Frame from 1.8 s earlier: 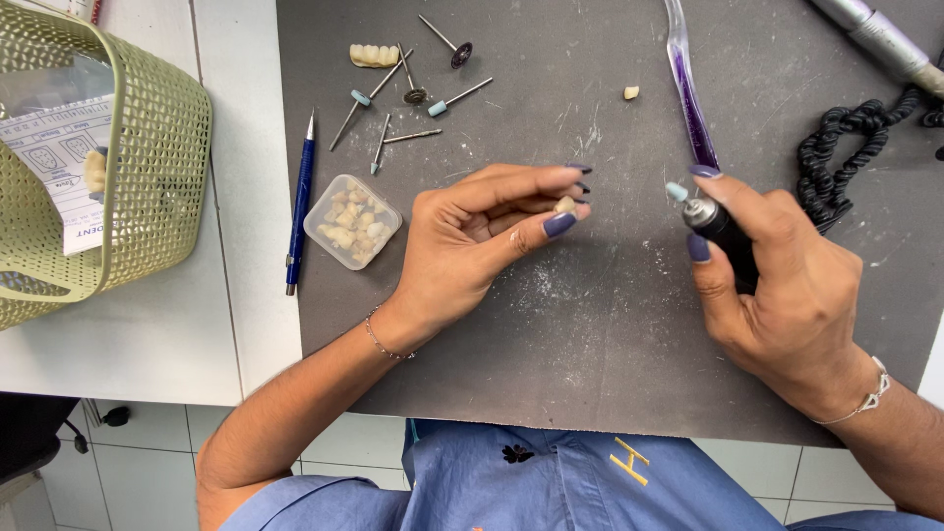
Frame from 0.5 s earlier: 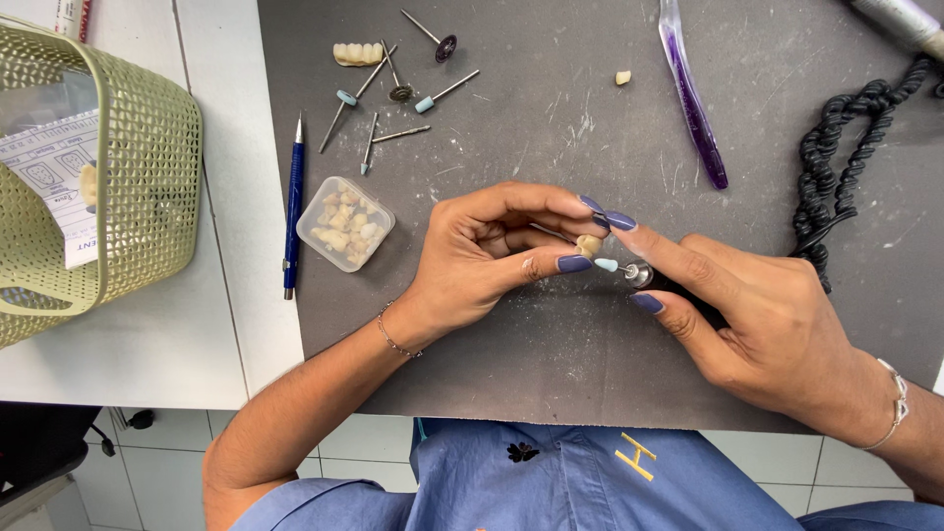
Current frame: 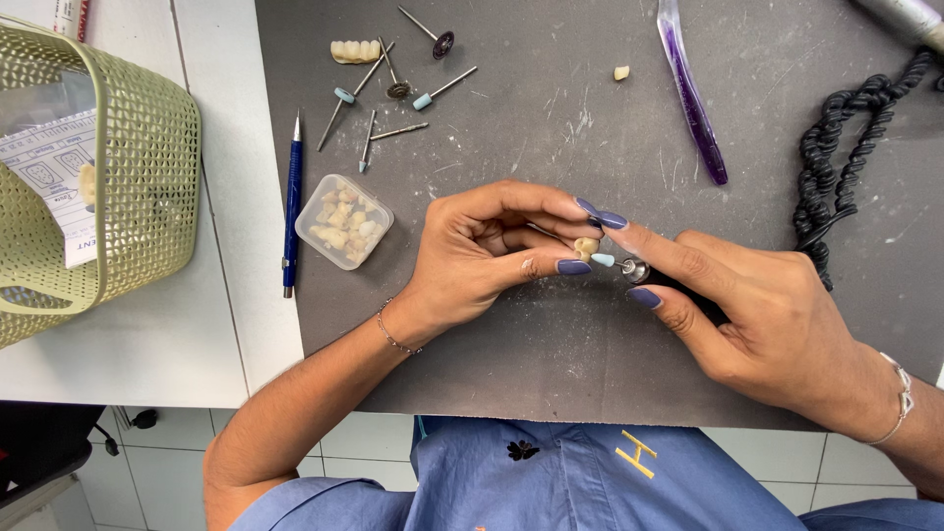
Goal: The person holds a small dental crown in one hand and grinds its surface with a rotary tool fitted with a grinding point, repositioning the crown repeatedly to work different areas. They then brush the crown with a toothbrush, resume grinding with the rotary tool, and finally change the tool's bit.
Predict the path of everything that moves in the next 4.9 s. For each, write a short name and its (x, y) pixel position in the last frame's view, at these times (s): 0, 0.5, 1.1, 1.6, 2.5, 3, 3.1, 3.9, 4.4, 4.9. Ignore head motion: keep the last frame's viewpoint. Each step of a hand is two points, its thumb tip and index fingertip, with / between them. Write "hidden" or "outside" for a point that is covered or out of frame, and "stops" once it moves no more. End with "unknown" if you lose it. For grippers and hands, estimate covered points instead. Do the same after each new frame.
small ivory dental crown: (586, 248) (583, 249) (590, 250) (586, 251) (579, 259) (577, 246) (573, 232) (583, 259) stops
left hand: (563, 255)/(575, 206) (562, 256)/(573, 211) (568, 258)/(578, 206) (565, 257)/(576, 206) (565, 266)/(593, 182) (560, 250)/(578, 185) (555, 241)/(574, 181) (566, 267)/(585, 158) stops
right hand: (647, 299)/(624, 229) (643, 303)/(621, 231) (640, 304)/(623, 232) (644, 304)/(624, 231) (653, 313)/(610, 237) (647, 316)/(613, 224) (649, 314)/(617, 226) (633, 313)/(592, 240) stops

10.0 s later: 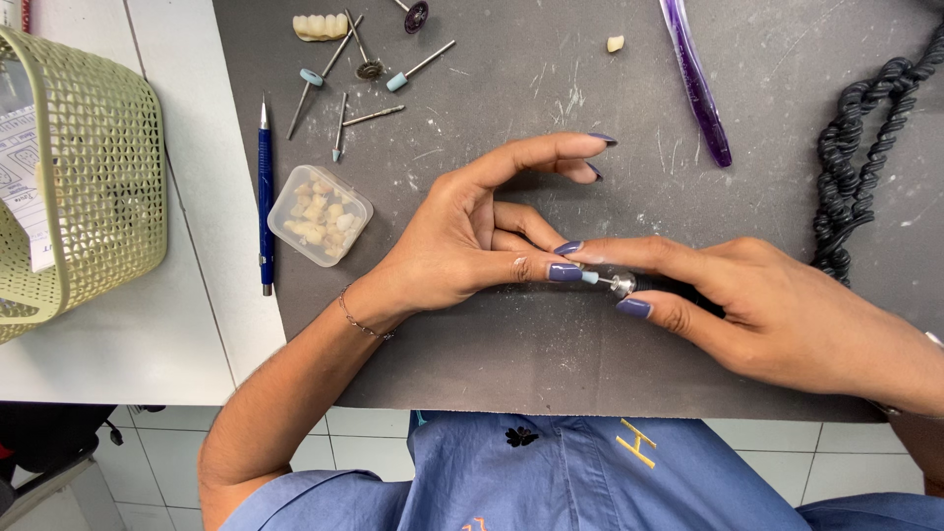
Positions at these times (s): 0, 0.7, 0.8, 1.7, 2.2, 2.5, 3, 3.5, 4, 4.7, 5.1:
small ivory dental crown: (577, 264) (576, 262) (580, 257) (580, 241) (582, 249) (580, 246) (573, 251) (565, 257) (506, 203) hidden hidden
black rotary tool with blue grinding point: (671, 292) (676, 285) (686, 272) (701, 267) (699, 274) (719, 277) (729, 271) (720, 279) (724, 259) (729, 251) (744, 249)
left hand: (553, 266)/(584, 144) (555, 267)/(586, 147) (556, 263)/(585, 145) (551, 234)/(582, 169) (563, 249)/(586, 190) (556, 239)/(580, 185) (555, 272)/(573, 246) (551, 269)/(566, 229) (531, 223)/(556, 170) (536, 193)/(550, 181) (571, 240)/(592, 188)
right hand: (629, 307)/(579, 239) (635, 300)/(587, 234) (648, 286)/(599, 212) (655, 282)/(616, 212) (661, 291)/(618, 223) (683, 289)/(647, 213) (681, 283)/(654, 189) (675, 293)/(646, 203) (681, 267)/(658, 178) (666, 263)/(670, 193) (673, 260)/(672, 225)

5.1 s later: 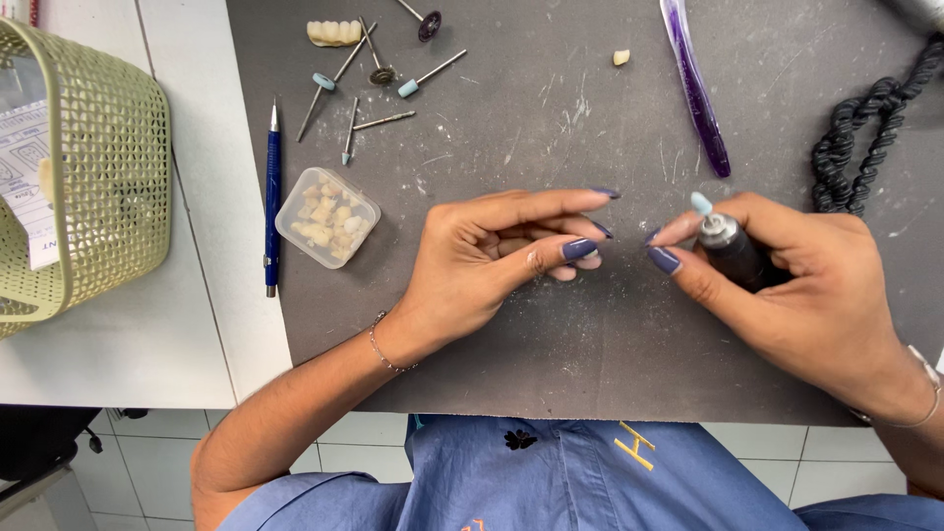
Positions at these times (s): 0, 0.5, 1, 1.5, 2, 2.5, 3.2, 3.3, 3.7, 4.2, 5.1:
small ivory dental crown: hidden (622, 289) (632, 294) (624, 303) (585, 238) (590, 242) (584, 236) (583, 232) (582, 231) (582, 252) (585, 269)
black rotary tool with blue grinding point: (740, 257) (704, 304) (732, 303) (719, 316) (722, 280) (689, 306) (653, 327) (649, 328) (650, 330) (681, 318) (685, 311)
left hand: (573, 246)/(594, 195) (600, 288)/(606, 174) (594, 288)/(616, 202) (601, 311)/(635, 224) (560, 242)/(591, 215) (561, 247)/(581, 229) (564, 249)/(583, 223) (558, 244)/(581, 217) (561, 241)/(579, 202) (563, 262)/(576, 209) (570, 286)/(584, 201)
right hand: (672, 267)/(670, 233) (637, 314)/(635, 268) (652, 315)/(651, 272) (643, 326)/(637, 278) (672, 307)/(667, 226) (650, 324)/(627, 248) (614, 364)/(603, 248) (611, 367)/(603, 247) (612, 368)/(604, 246) (643, 344)/(630, 255) (640, 329)/(621, 254)

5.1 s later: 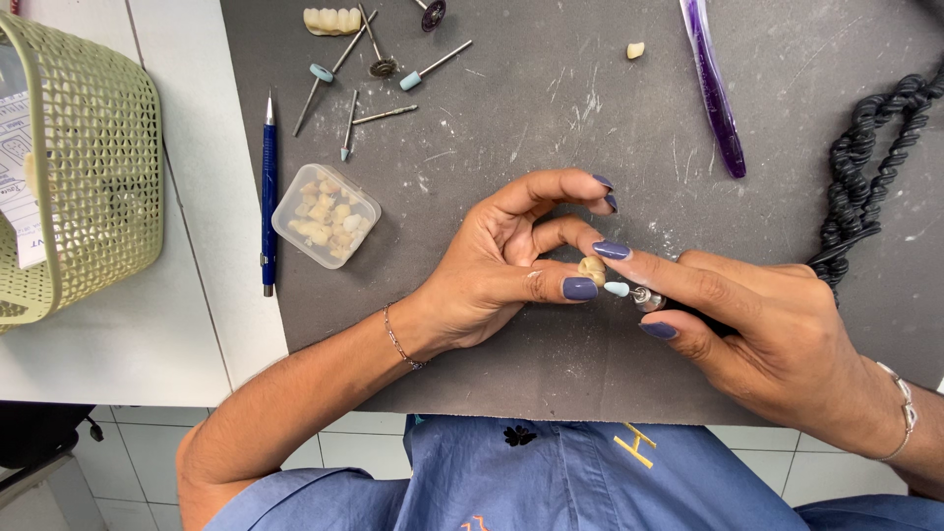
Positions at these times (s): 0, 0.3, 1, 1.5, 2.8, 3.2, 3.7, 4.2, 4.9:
small ivory dental crown: (592, 270) (588, 265) (589, 240) (597, 274) (590, 273) stops
left hand: (576, 287)/(591, 199) (579, 283)/(592, 184) (570, 258)/(567, 191) (585, 289)/(585, 183) (579, 296)/(574, 208) stops
right hand: (646, 332)/(629, 255) (649, 327)/(621, 260) (646, 325)/(618, 249) (659, 316)/(635, 250) (643, 323)/(616, 246) stops

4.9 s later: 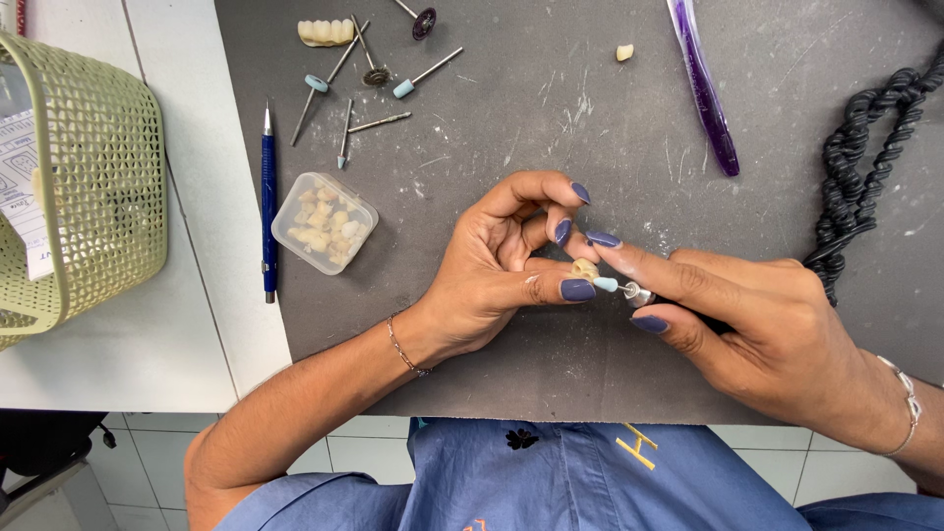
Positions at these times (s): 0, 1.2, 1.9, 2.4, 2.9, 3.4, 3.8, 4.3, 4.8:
small ivory dental crown: (584, 270) (582, 267) (581, 265) (582, 268) (582, 265) (580, 265) (568, 223) (565, 222) (578, 239)
black rotary tool with blue grinding point: (686, 310) (686, 307) (684, 307) (686, 308) (683, 308) (683, 309) (725, 248) (692, 176) (688, 175)
left hand: (575, 293)/(570, 209) (573, 290)/(567, 209) (572, 287)/(568, 204) (575, 292)/(570, 209) (572, 286)/(568, 204) (570, 286)/(567, 204) (545, 241)/(550, 175) (541, 212)/(562, 187) (562, 237)/(591, 229)
right hand: (639, 318)/(612, 245) (640, 319)/(613, 243) (639, 317)/(612, 242) (639, 320)/(614, 242) (638, 317)/(610, 243) (642, 320)/(614, 244) (680, 257)/(683, 159) (689, 226)/(656, 180) (664, 255)/(650, 218)

